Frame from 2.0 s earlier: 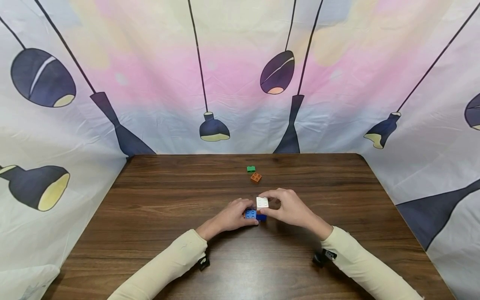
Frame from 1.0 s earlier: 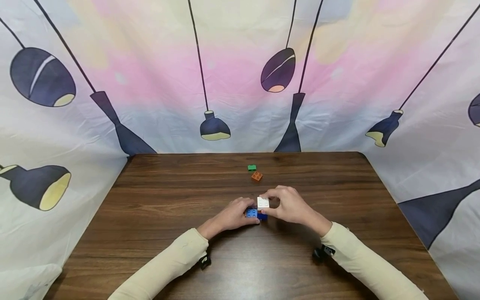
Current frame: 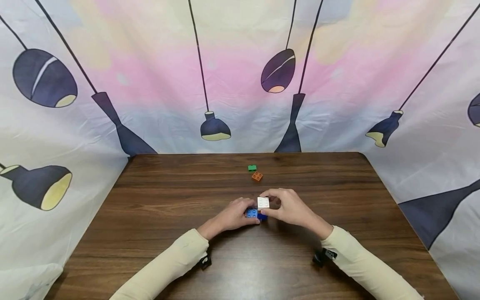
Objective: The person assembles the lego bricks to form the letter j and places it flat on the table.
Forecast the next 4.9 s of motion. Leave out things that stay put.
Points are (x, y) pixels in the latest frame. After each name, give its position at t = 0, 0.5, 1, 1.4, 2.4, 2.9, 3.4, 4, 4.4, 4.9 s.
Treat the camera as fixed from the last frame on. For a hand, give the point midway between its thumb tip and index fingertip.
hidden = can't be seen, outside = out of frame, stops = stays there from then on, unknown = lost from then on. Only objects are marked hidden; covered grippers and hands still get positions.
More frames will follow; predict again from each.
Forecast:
orange lego brick: (257, 177) (257, 177) (257, 177) (257, 177) (256, 176) (257, 176) (263, 175) (264, 175) (265, 178) (265, 184)
right hand: (254, 205) (258, 189) (259, 180) (256, 176) (251, 176) (251, 177) (256, 176) (257, 176) (258, 178) (258, 184)

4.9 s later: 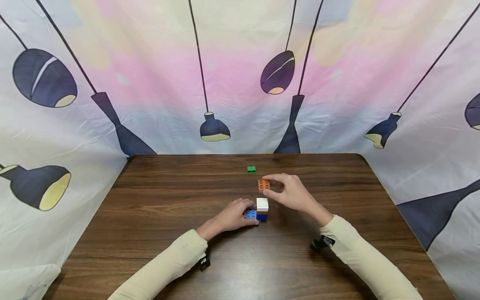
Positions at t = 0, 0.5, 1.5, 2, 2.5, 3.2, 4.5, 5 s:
white lego brick: (263, 203) (263, 203) (263, 203) (263, 203) (263, 203) (263, 203) (262, 192) (260, 185)
orange lego brick: (264, 185) (263, 192) (262, 200) (262, 200) (263, 200) (263, 200) (261, 183) (260, 178)
left hand: (252, 217) (252, 217) (252, 217) (253, 217) (252, 217) (245, 214) (239, 208) (238, 203)
right hand: (257, 185) (256, 193) (256, 201) (256, 201) (255, 201) (260, 200) (259, 185) (256, 182)

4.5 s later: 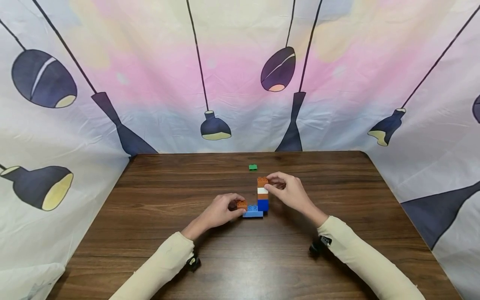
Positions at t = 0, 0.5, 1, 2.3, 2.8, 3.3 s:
right hand: (260, 183) (257, 181) (257, 181) (255, 168) (248, 165) (251, 169)

